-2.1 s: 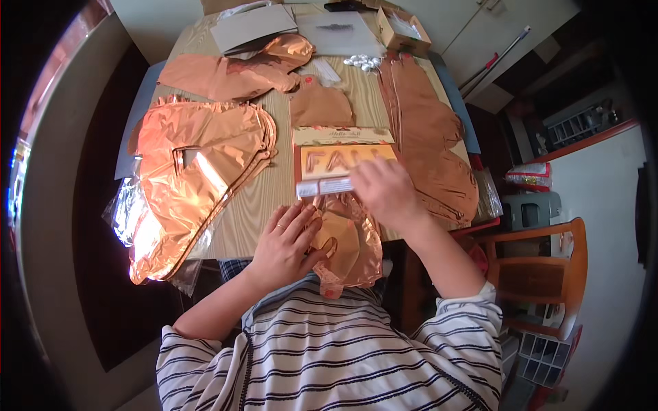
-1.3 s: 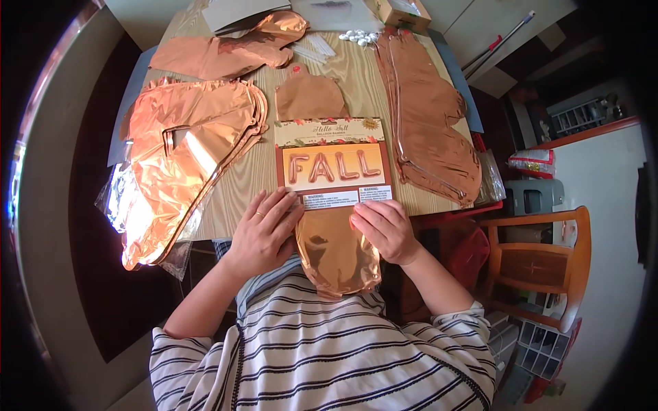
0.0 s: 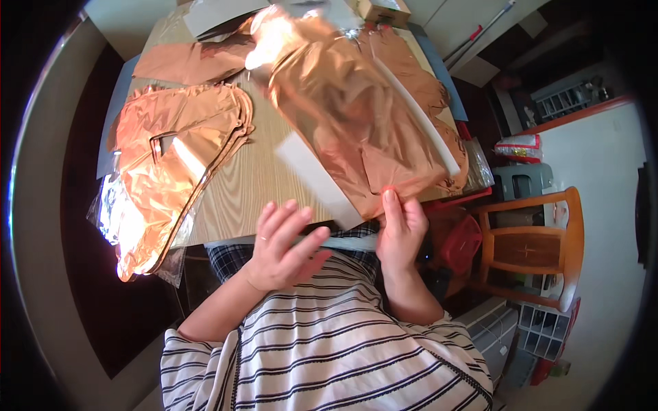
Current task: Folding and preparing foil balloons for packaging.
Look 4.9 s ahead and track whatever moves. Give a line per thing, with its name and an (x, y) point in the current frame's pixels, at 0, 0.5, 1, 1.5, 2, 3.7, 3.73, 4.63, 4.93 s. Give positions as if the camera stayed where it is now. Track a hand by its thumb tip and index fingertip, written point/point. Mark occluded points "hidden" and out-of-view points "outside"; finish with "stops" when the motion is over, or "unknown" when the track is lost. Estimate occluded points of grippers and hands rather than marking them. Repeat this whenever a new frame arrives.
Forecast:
folded copper foil balloon bundle: (350, 118) (313, 159) (307, 165) (300, 164) (297, 162) (316, 144) (315, 145) (315, 134) (325, 146)
FALL printed packaging card with white back: (311, 175) (262, 176) (258, 178) (249, 177) (248, 174) (273, 144) stops
left hand: (322, 249)/(321, 228) (296, 237)/(306, 219) (289, 238)/(295, 224) (288, 243)/(287, 225) (285, 241)/(285, 224) (318, 237)/(328, 190) (318, 238)/(327, 190) (329, 179)/(345, 144) (319, 135)/(327, 96)
right hand: (386, 192)/(382, 194) (351, 224)/(354, 225) (369, 203)/(369, 188) (362, 210)/(365, 204) (341, 221)/(333, 206) (357, 203)/(352, 185) (358, 204)/(353, 184) (313, 253)/(305, 212) (315, 250)/(308, 209)

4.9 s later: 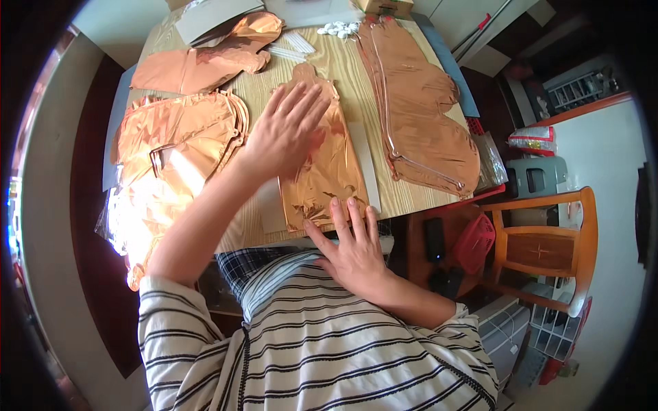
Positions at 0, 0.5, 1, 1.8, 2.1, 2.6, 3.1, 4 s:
folded copper foil balloon bundle: (323, 154) (323, 163) (308, 174) (292, 159) (291, 162) (291, 161) (292, 161) (292, 152)
FALL printed packaging card with white back: (270, 202) (269, 183) (397, 113) (242, 197) (236, 193) (233, 187) stops
left hand: (317, 142)/(323, 100) (319, 238)/(325, 202) (301, 236)/(308, 210) (296, 223)/(300, 194) (277, 241)/(284, 212) (250, 221)/(233, 182) (260, 197)/(244, 166) (257, 186)/(245, 148)
right hand: (319, 261)/(309, 221) (383, 216)/(384, 223) (428, 153)/(428, 154) (351, 223)/(343, 206) (347, 222)/(342, 209) (349, 220)/(344, 210) (344, 225)/(340, 214) (323, 233)/(319, 201)

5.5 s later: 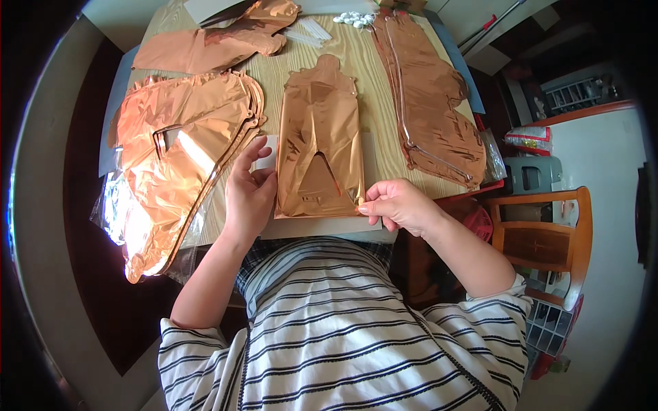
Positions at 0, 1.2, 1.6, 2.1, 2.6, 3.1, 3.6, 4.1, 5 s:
left hand: (274, 173)/(263, 138) (281, 171)/(268, 136) (288, 177)/(272, 131) (289, 176)/(277, 132) (289, 180)/(282, 137) (318, 208)/(318, 164) stops
right hand: (359, 204)/(362, 206) (369, 202)/(371, 211) (374, 196)/(381, 200) (342, 208)/(348, 160) (332, 218)/(348, 165) (330, 217)/(347, 165) (389, 202)/(398, 184) (384, 190)/(380, 199) (366, 178)/(367, 172)

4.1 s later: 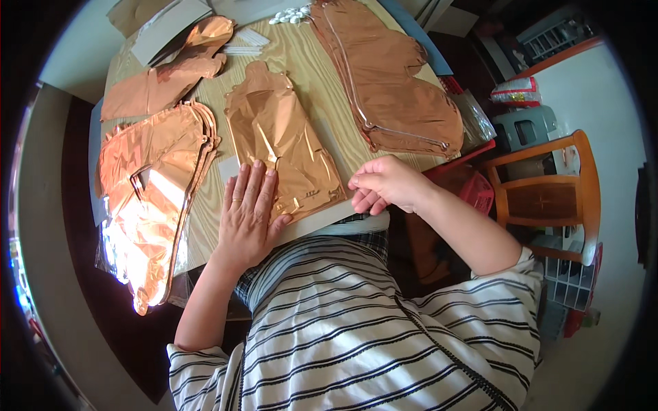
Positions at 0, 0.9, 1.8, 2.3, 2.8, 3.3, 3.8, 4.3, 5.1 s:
folded copper foil balloon bundle: (281, 142) (281, 144) (278, 143) (278, 142) (278, 142) (277, 142) (274, 142) (272, 141) (264, 144)
right hand: (351, 180)/(352, 189) (330, 171)/(332, 165) (320, 159)/(319, 146) (331, 170)/(339, 185) (334, 175)/(334, 180) (330, 169)/(334, 176) (330, 170)/(331, 175) (324, 168)/(325, 168) (329, 159)/(335, 163)

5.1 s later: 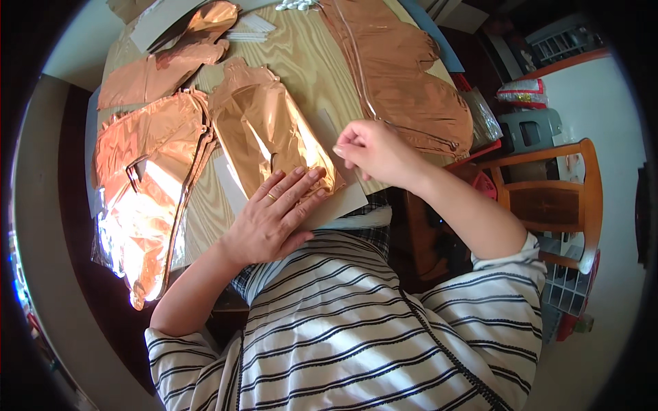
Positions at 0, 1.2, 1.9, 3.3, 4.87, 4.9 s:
left hand: (310, 237)/(326, 189) (306, 222)/(318, 185) (257, 230)/(254, 216) (254, 207)/(256, 206) (247, 214)/(235, 188) (245, 211)/(237, 189)
right hand: (336, 154)/(341, 158) (341, 183)/(343, 190) (352, 176)/(354, 181) (341, 170)/(341, 173) (343, 167)/(346, 171) (343, 167)/(346, 171)

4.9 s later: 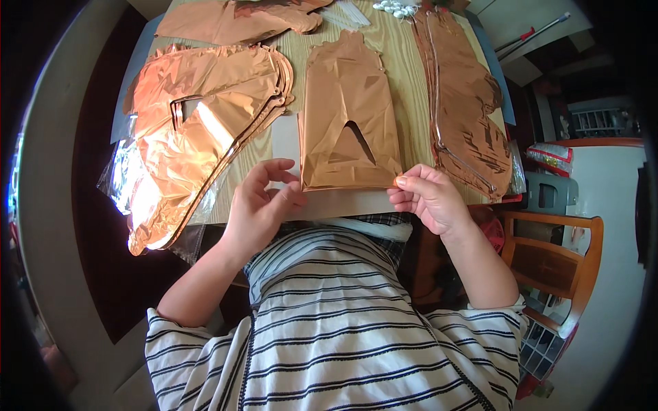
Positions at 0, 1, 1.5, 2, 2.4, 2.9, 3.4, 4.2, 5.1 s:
left hand: (297, 187)/(292, 162) (303, 183)/(301, 162) (293, 181)/(287, 135) (301, 175)/(284, 135) (297, 181)/(278, 130) (295, 182)/(280, 123) (292, 185)/(299, 133) (293, 189)/(306, 177) (293, 196)/(309, 185)
right hand: (400, 176)/(401, 180) (398, 181)/(399, 184) (389, 177)/(392, 182) (386, 176)/(389, 180) (386, 178)/(390, 183) (383, 184)/(388, 187) (383, 183)/(390, 180) (337, 234)/(330, 191) (308, 238)/(317, 180)

